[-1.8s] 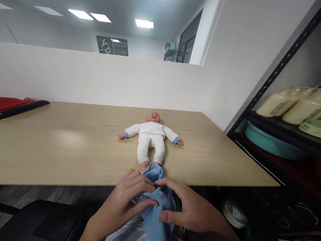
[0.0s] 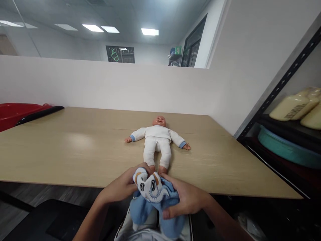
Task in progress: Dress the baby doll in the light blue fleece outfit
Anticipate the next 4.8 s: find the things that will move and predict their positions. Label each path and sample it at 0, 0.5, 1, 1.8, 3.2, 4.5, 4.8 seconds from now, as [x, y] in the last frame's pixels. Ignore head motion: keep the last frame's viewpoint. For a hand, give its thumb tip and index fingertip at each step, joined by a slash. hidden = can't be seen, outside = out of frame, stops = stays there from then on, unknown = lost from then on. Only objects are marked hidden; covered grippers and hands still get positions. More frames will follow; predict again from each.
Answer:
light blue fleece overalls: [155, 199] [157, 208] [157, 206] [154, 187] [157, 160] [165, 178] [164, 174]
left hand: [150, 185]/[151, 180] [145, 207]/[155, 189] [147, 202]/[155, 187] [140, 183]/[147, 170] [145, 160]/[147, 153] [164, 183]/[168, 166] [168, 162]/[167, 159]
right hand: [166, 221]/[152, 178] [157, 199]/[147, 184] [157, 193]/[149, 185] [157, 184]/[155, 173] [154, 160]/[152, 149] [176, 157]/[174, 165] [170, 184]/[168, 173]

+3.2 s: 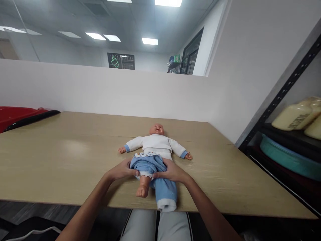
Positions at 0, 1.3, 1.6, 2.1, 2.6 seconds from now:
light blue fleece overalls: [155, 173] [165, 196] [163, 191] [164, 200] [167, 189]
left hand: [143, 174]/[145, 165] [164, 203]/[169, 182] [168, 178]/[167, 173] [164, 198]/[167, 188] [166, 201]/[169, 188]
right hand: [152, 174]/[150, 160] [177, 171]/[175, 180] [171, 205]/[168, 189] [167, 215]/[162, 193] [172, 186]/[167, 180]

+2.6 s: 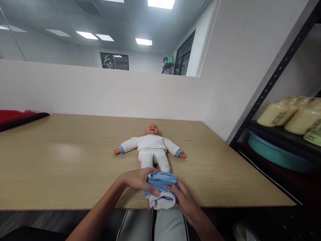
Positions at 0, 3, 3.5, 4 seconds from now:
light blue fleece overalls: [161, 187] hidden [166, 177] [164, 173]

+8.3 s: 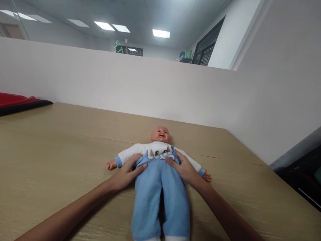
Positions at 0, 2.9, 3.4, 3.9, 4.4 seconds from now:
light blue fleece overalls: [161, 184] [155, 182] [157, 187] [161, 183] [161, 182]
right hand: [165, 159]/[164, 151] [188, 163]/[175, 164] [188, 168]/[179, 164] [191, 163]/[187, 162] [164, 143]/[162, 142]

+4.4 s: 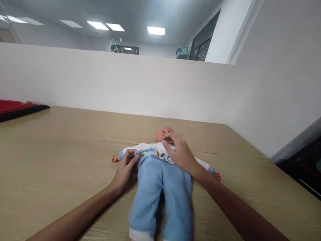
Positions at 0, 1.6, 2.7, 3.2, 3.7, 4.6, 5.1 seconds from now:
light blue fleece overalls: [163, 182] [159, 187] [160, 186] [156, 187] [158, 193] [156, 188] [154, 185]
baby doll in white clothes: [163, 166] [158, 173] [160, 171] [159, 171] [159, 173] [158, 170] [158, 169]
left hand: [139, 155]/[139, 156] [139, 157]/[136, 154] [127, 157]/[123, 154] [127, 158]/[125, 157] [167, 161]/[168, 155] [179, 172]/[184, 172] [187, 171]/[182, 169]
right hand: [164, 142]/[162, 142] [139, 149]/[142, 149] [156, 144]/[154, 144] [171, 161]/[172, 161] [202, 186]/[197, 164] [184, 168]/[181, 164] [178, 179]/[175, 165]

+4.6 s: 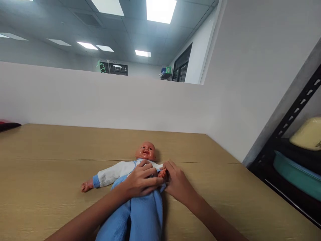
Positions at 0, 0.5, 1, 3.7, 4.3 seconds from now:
left hand: [158, 184]/[163, 184] [164, 182]/[161, 181] [157, 180]/[163, 175] [144, 161]/[148, 159] [125, 169]/[126, 167]
right hand: [165, 181]/[161, 176] [158, 193]/[156, 178] [165, 186]/[158, 173] [165, 186]/[157, 164] [167, 180]/[163, 171]

